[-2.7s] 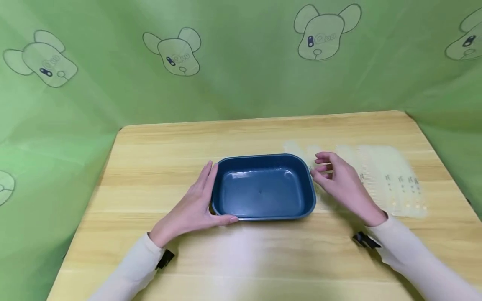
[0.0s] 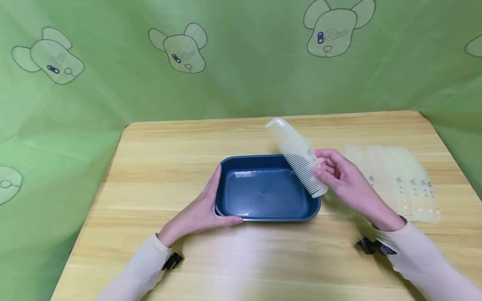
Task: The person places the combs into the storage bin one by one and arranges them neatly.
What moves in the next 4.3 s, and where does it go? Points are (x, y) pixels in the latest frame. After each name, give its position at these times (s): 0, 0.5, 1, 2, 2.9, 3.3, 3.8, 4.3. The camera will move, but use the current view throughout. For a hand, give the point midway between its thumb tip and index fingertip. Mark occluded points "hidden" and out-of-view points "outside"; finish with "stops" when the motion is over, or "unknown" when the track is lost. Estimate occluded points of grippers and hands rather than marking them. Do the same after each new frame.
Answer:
translucent cream comb: (297, 156) (272, 175) (265, 191) (264, 204) stops
right hand: (323, 163) (299, 173) (288, 184) (283, 195) (282, 194) (291, 179) (322, 163) (334, 167)

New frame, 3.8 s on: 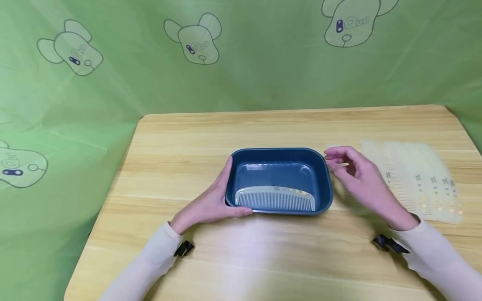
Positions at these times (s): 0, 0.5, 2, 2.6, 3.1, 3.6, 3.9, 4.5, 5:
translucent cream comb: (347, 175) (347, 175) (349, 174) (347, 159) (330, 158) (304, 165) (296, 168) (281, 173) (275, 192)
right hand: (336, 158) (349, 163) (363, 162) (367, 151) (350, 151) (327, 157) (319, 158) (301, 165) (293, 181)

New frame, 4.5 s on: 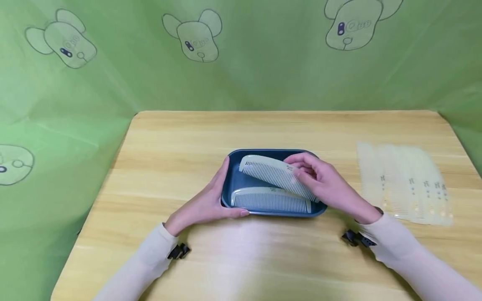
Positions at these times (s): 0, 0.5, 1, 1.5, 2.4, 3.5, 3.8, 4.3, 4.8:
translucent cream comb: (279, 175) (272, 193) (270, 199) stops
right hand: (299, 167) (290, 182) (284, 188) (283, 190) (283, 185) (336, 168) (352, 164) (369, 164) (378, 170)

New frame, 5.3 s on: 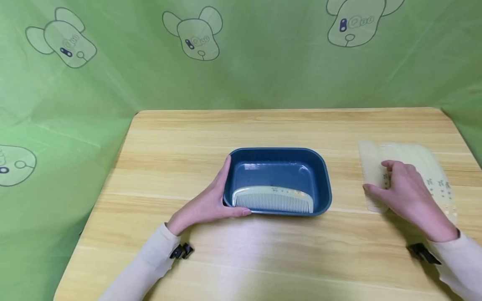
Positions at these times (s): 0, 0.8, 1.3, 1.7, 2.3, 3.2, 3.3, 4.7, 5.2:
translucent cream comb: (374, 176) (371, 173) (366, 165) (359, 157) (343, 155) (306, 157) (302, 159) (272, 187) (271, 197)
right hand: (386, 173) (389, 167) (388, 162) (381, 157) (365, 156) (329, 155) (326, 156) (295, 182) (289, 188)

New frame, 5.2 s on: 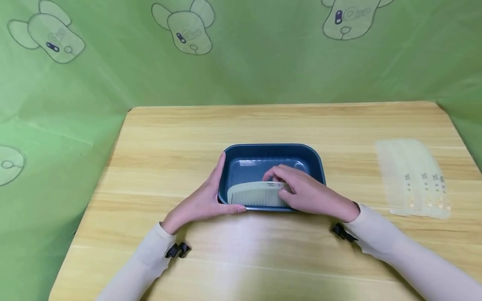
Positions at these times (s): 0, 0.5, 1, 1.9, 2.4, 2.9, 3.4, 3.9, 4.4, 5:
translucent cream comb: (408, 176) (408, 176) (408, 176) (408, 176) (408, 176) (408, 176) (408, 176) (408, 176) (401, 174) (399, 170)
right hand: (284, 185) (284, 185) (284, 185) (306, 166) (345, 158) (381, 160) (397, 165) (408, 170) (408, 168) (407, 165)

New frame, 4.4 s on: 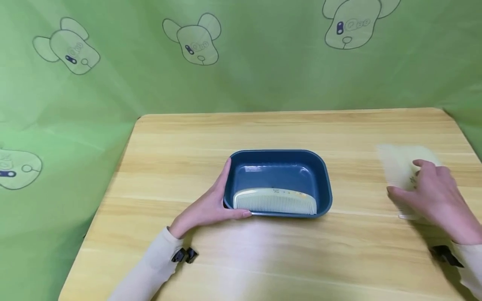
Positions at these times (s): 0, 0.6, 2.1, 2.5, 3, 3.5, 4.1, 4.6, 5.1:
translucent cream comb: (405, 179) (402, 175) (362, 168) (339, 173) (318, 176) (302, 182) (284, 186) (273, 192) (274, 200)
right hand: (415, 174) (414, 171) (386, 164) (364, 166) (342, 169) (324, 174) (306, 177) (297, 181) (291, 189)

